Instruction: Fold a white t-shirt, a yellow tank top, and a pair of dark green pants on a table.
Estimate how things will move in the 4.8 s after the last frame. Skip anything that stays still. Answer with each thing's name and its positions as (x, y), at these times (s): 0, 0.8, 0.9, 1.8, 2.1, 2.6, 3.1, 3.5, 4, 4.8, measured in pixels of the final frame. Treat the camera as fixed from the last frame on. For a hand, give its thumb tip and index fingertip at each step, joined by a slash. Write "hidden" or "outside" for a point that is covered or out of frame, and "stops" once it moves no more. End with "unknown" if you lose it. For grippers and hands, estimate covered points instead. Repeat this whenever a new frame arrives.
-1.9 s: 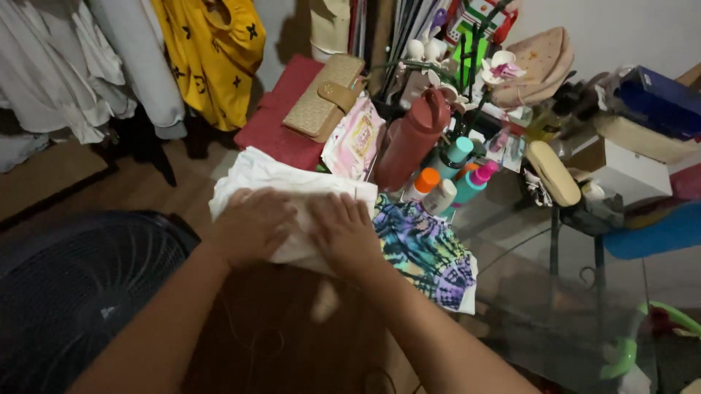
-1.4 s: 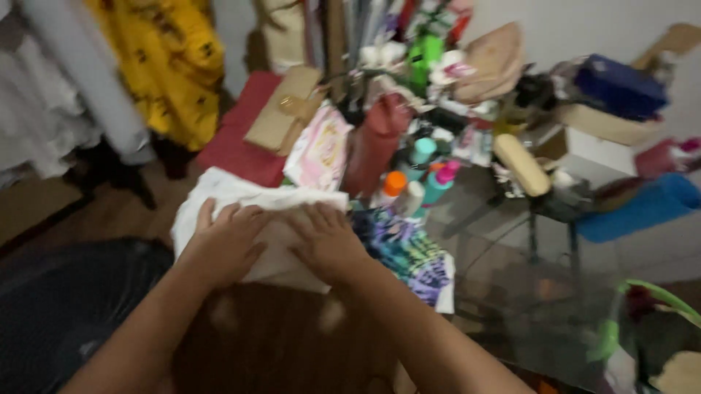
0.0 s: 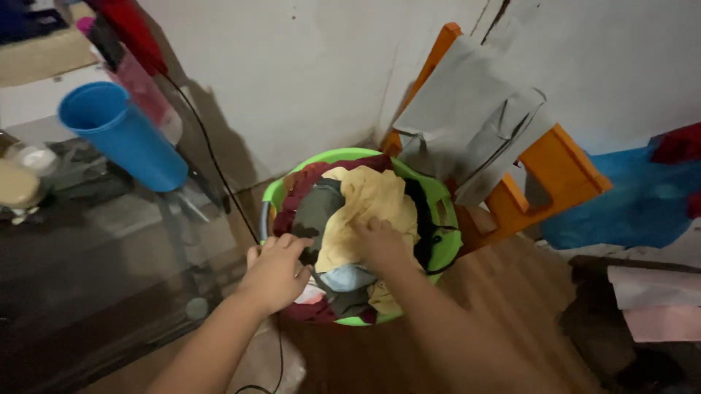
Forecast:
pale yellow shorts-like garment: (367, 213) (323, 227) (290, 225) outside outside outside outside outside outside outside
left hand: (309, 271)/(310, 243) (229, 152)/(257, 153) (179, 143)/(211, 147) outside outside outside outside outside outside outside
right hand: (362, 257)/(358, 227) (298, 184)/(296, 152) (278, 177)/(287, 164) outside outside outside outside outside outside outside

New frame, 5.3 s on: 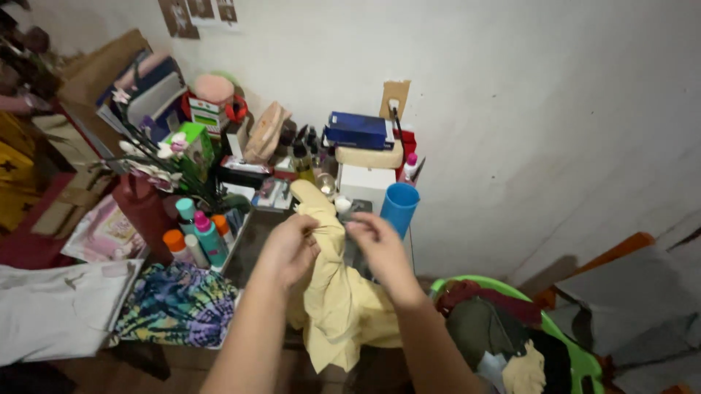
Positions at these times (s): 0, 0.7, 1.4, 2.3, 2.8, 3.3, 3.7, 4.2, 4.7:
pale yellow shorts-like garment: (334, 290) (338, 274) (339, 289) (333, 282) (356, 251) (342, 296) (373, 258) (360, 278) (370, 264)
left hand: (312, 216)/(321, 213) (309, 196)/(308, 197) (328, 205)/(342, 202) (303, 207)/(309, 200) (318, 233)/(328, 228) (366, 239)/(382, 220) (311, 238)/(322, 224) (334, 191)/(349, 201) (336, 209)/(340, 221)
right hand: (354, 226)/(361, 217) (376, 193)/(369, 195) (329, 235)/(323, 225) (324, 233)/(347, 187) (436, 132)/(421, 115) (365, 242)/(366, 221) (445, 187)/(434, 183) (392, 241)/(395, 214) (394, 206)/(389, 208)

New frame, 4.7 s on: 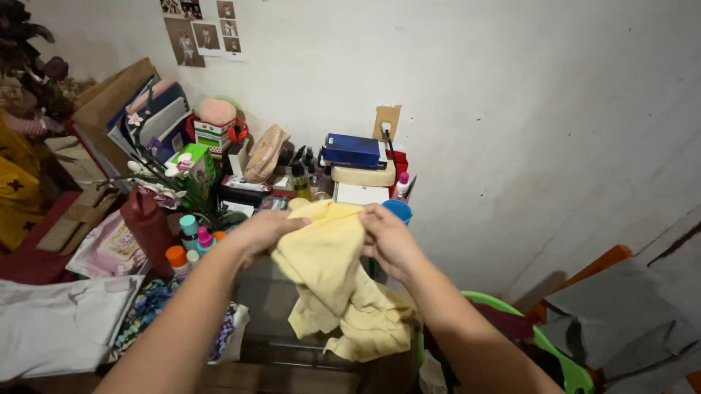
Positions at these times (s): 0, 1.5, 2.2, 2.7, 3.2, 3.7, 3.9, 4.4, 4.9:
pale yellow shorts-like garment: (337, 274) (354, 262) (321, 321) (323, 308) (322, 294) (307, 301) (305, 307) (303, 312) (303, 289)
left hand: (304, 220)/(310, 232) (288, 223)/(290, 226) (264, 281)/(273, 290) (250, 257)/(255, 249) (260, 311)/(232, 291) (227, 271)/(239, 271) (216, 270)/(230, 268) (240, 298)/(240, 302) (223, 251)/(239, 253)
right hand: (361, 217)/(357, 219) (426, 176)/(417, 181) (353, 302)/(348, 306) (355, 296)/(358, 287) (373, 325)/(377, 318) (376, 295)/(381, 293) (388, 242)/(387, 246) (343, 315)/(355, 321) (407, 240)/(396, 240)

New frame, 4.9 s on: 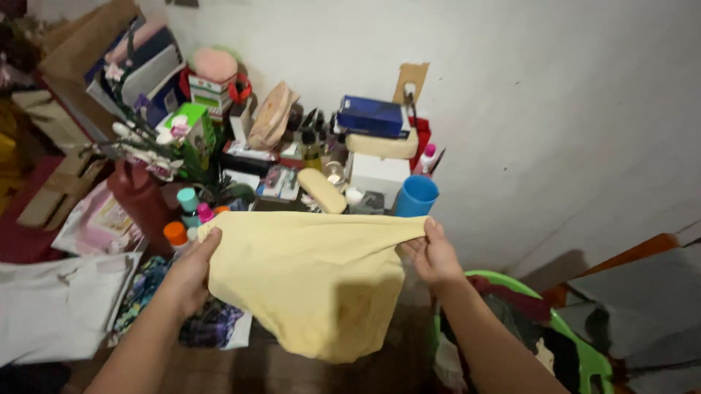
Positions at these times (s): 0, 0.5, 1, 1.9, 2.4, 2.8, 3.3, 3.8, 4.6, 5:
pale yellow shorts-like garment: (312, 274) (295, 285) (327, 214) (361, 210) (376, 194) (376, 193) (366, 246) (382, 248) (292, 207) (275, 189)
left hand: (219, 231)/(237, 232) (240, 191)/(262, 196) (210, 125)/(216, 146) (200, 89)/(217, 96) (211, 112)/(206, 118) (218, 93)/(219, 107) (355, 114)/(357, 124) (394, 155)/(386, 132) (278, 60)/(306, 54) (266, 78)/(287, 68)
right hand: (430, 220)/(416, 219) (375, 280)/(352, 268) (471, 154)/(455, 137) (532, 127)/(526, 127) (561, 102)/(547, 103) (557, 108)/(542, 110) (417, 127)/(407, 137) (396, 120)/(385, 127) (346, 195)/(339, 156) (325, 201)/(321, 188)

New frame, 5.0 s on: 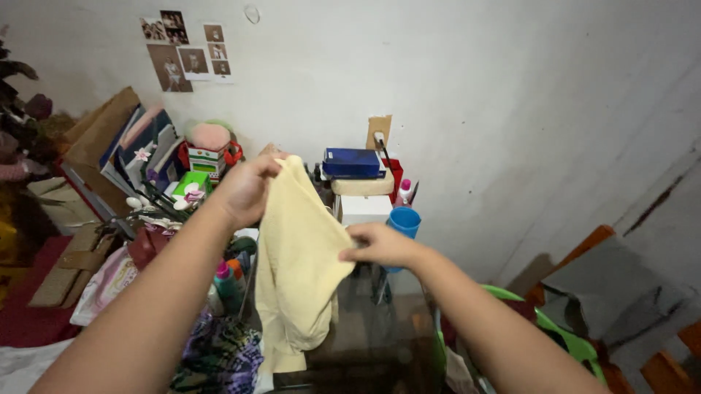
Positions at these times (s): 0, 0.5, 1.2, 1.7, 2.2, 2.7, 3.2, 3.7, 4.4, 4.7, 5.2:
pale yellow shorts-like garment: (298, 257) (331, 253) (380, 315) (378, 373) (364, 356) (374, 356) (368, 324) (365, 324) (368, 332) (366, 335) (278, 360)
left hand: (282, 170)/(298, 159) (294, 198)/(301, 180) (328, 346)/(333, 323) outside/(336, 376) outside (347, 392)/(343, 356) (345, 312)/(331, 290) (363, 325)/(352, 303) (359, 346)/(342, 331) (352, 340)/(349, 329) (247, 357)/(269, 357)
right hand: (341, 261)/(334, 249) (417, 197)/(413, 184) (464, 334)/(460, 326) (444, 383)/(441, 372) outside/(404, 390) (423, 371)/(422, 358) (383, 303)/(385, 288) (371, 324)/(373, 305) (387, 335)/(398, 317) (380, 326)/(372, 325) (298, 338)/(279, 334)

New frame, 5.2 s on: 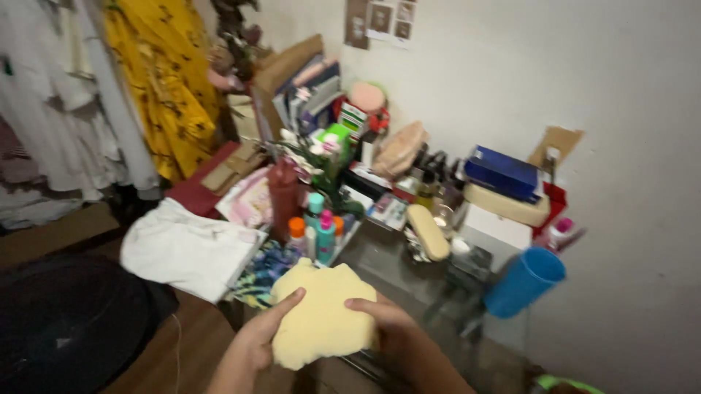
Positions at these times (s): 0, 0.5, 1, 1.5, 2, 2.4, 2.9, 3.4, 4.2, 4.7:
pale yellow shorts-like garment: (322, 312) (189, 221) (207, 179) (212, 174) (170, 171) (154, 175) hidden hidden hidden hidden
left hand: (300, 293)/(319, 306) (180, 204)/(199, 216) (207, 168)/(209, 164) (212, 167)/(207, 146) (201, 159)/(202, 143) (302, 168)/(309, 143) (596, 368)/(619, 348) outside outside outside
right hand: (348, 303)/(335, 290) (224, 222)/(229, 207) (232, 189)/(251, 178) (245, 190)/(264, 178) (209, 180)/(215, 161) (346, 210)/(341, 191) outside outside outside outside

